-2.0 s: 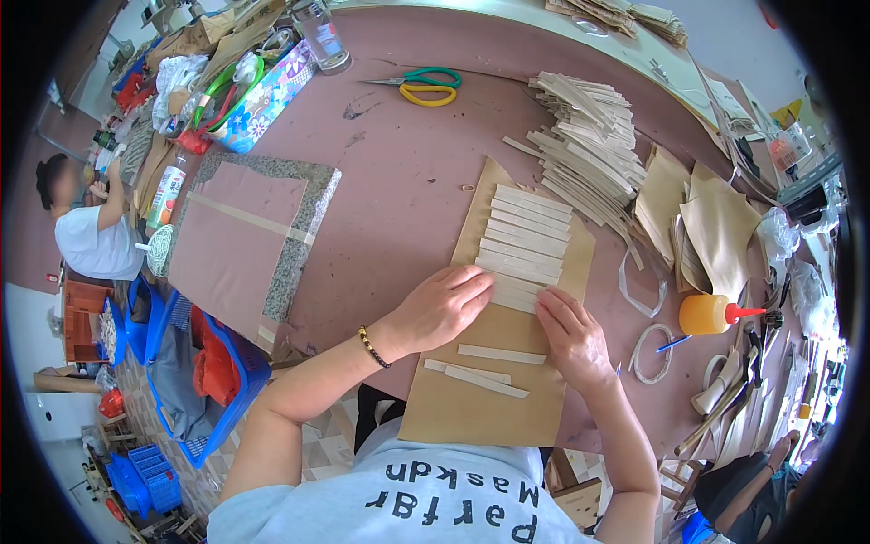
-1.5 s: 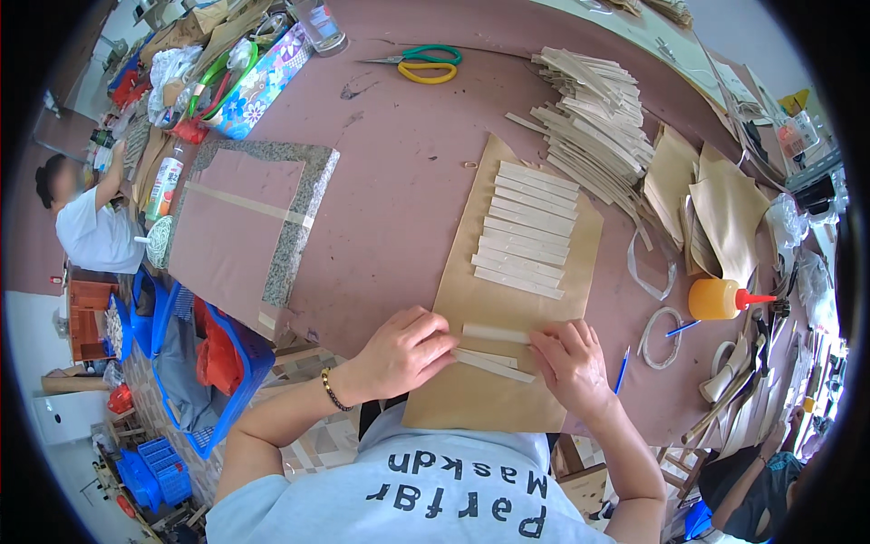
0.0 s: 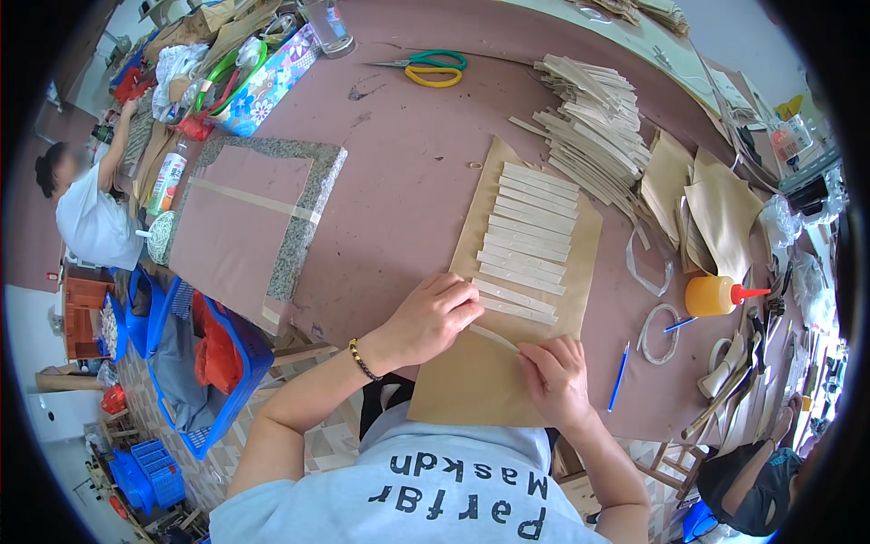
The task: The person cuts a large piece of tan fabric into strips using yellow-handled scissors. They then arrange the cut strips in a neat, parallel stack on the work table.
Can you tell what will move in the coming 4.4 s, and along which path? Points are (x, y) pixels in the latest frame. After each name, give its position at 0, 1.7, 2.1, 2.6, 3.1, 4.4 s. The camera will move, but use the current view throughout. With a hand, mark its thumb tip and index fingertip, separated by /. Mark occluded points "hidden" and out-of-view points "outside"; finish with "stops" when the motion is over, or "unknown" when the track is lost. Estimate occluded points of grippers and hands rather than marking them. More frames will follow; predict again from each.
tan fabric strip: (498, 339) (514, 310) stops
bundle of tan fabric strips: hidden hidden (611, 126) (622, 229) (617, 309) (626, 316)
left hand: (470, 318)/(477, 311) (476, 283)/(479, 256) (456, 287)/(454, 260) (438, 297)/(438, 268) (446, 314)/(453, 285) (472, 361)/(474, 351)
right hand: (526, 364)/(524, 350) (611, 164)/(609, 135) (626, 161)/(620, 139) (659, 269)/(655, 228) (647, 352)/(650, 320) (544, 365)/(542, 346)

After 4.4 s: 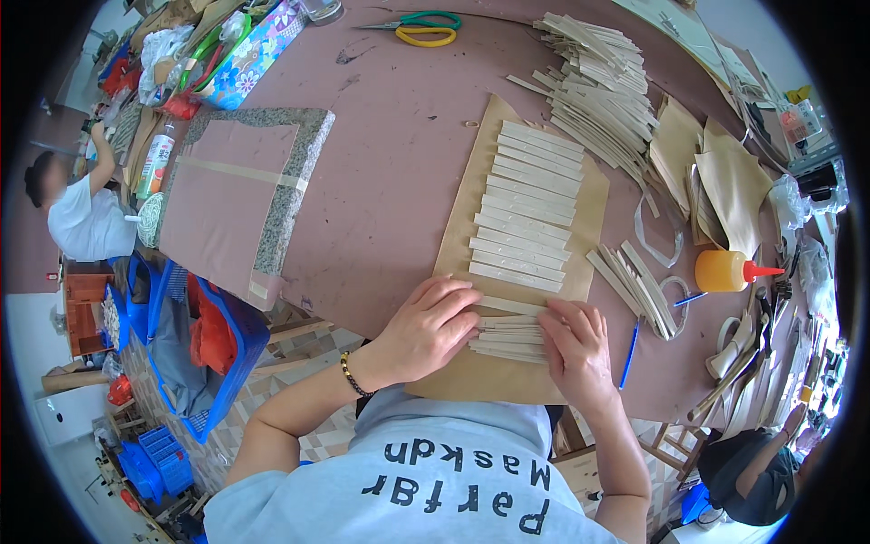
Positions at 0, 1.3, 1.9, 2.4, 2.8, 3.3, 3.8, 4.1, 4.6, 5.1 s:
left hand: (470, 333)/(472, 323) (466, 322)/(482, 314) (472, 328)/(481, 320) (465, 336)/(470, 331) (468, 329)/(473, 326) (474, 334)/(486, 321) (464, 347)/(474, 329) (460, 352)/(471, 337) (467, 341)/(479, 324) (468, 337)/(477, 322)
right hand: (547, 338)/(545, 317) (556, 331)/(554, 320) (544, 339)/(546, 332) (542, 350)/(543, 344) (545, 345)/(548, 340) (539, 353)/(538, 342) (538, 361)/(531, 343) (534, 364)/(526, 349) (538, 351)/(533, 334) (533, 344)/(532, 322)

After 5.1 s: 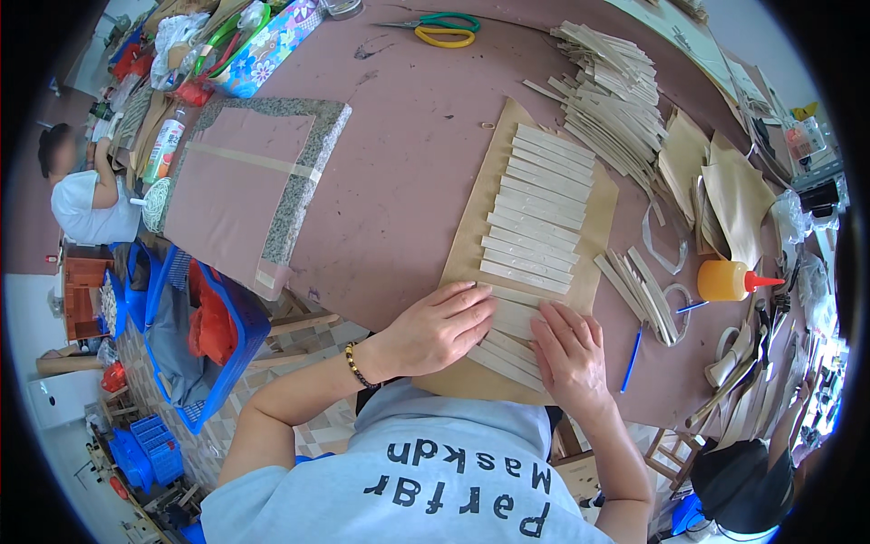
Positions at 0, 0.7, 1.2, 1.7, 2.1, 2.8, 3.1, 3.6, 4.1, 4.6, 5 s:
handful of tan fabric strips: (513, 336) (513, 333) (514, 332) (518, 353) (509, 348) hidden hidden hidden hidden hidden (521, 341)
left hand: (475, 335)/(485, 320) (472, 331)/(486, 311) (472, 324)/(485, 305) (475, 363)/(490, 346) (465, 373)/(479, 353) (541, 316)/(528, 293) (553, 298)/(538, 265) (562, 289)/(552, 257) (536, 293)/(528, 285) (509, 334)/(500, 318) (491, 357)/(492, 333)
right hand: (538, 345)/(539, 323) (547, 345)/(540, 321) (547, 339)/(541, 315) (549, 366)/(550, 350) (547, 357)/(546, 347) (591, 283)/(598, 270) (582, 255)/(589, 243) (598, 259)/(604, 246) (607, 281)/(609, 267) (579, 320)/(580, 308) (559, 349)/(561, 335)

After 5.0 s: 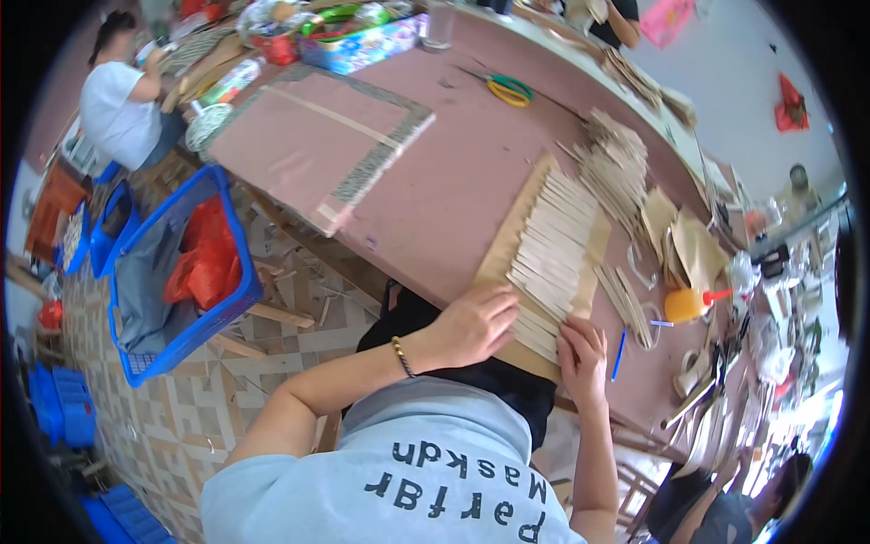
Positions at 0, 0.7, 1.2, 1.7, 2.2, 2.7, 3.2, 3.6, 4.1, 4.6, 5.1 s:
tan fabric strip: hidden hidden hidden hidden hidden hidden hidden (518, 337) (606, 310) (610, 320) (610, 320)
left hand: (511, 337)/(516, 313) (501, 316)/(509, 297) (500, 322)/(505, 293) (497, 316)/(506, 301) (496, 338)/(510, 326) (489, 342)/(499, 332) (484, 343)/(497, 338) (488, 332)/(502, 319) (490, 335)/(504, 320) (495, 350)/(508, 337) (496, 345)/(510, 319)
right hand: (563, 342)/(566, 329) (568, 339)/(565, 323) (561, 340)/(556, 319) (565, 332)/(562, 312) (546, 365)/(552, 353) (538, 368)/(546, 355) (536, 366)/(540, 345) (537, 368)/(539, 344) (608, 346)/(616, 328) (545, 368)/(550, 348) (543, 372)/(545, 348)

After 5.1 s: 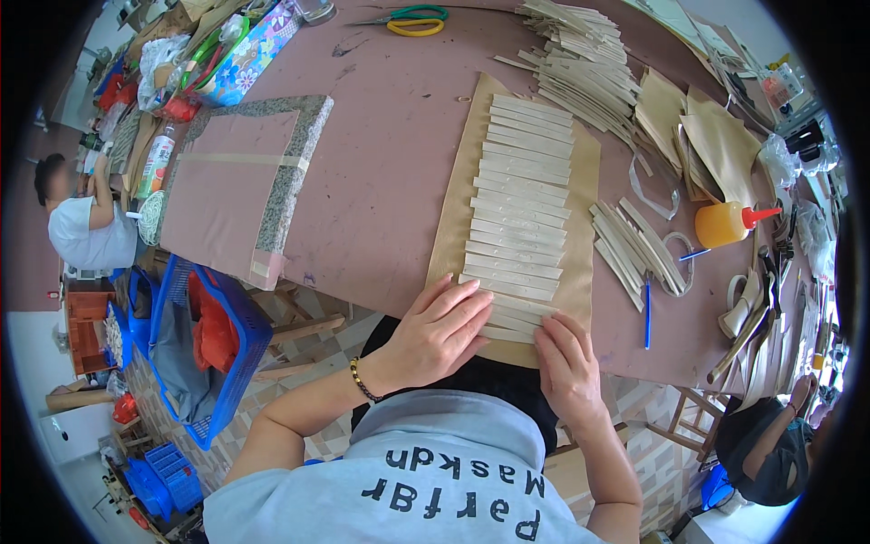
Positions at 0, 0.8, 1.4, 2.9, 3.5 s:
left hand: (479, 341)/(487, 309) (482, 343)/(486, 307) (480, 340)/(483, 300) (463, 337)/(470, 327) (470, 339)/(476, 300)

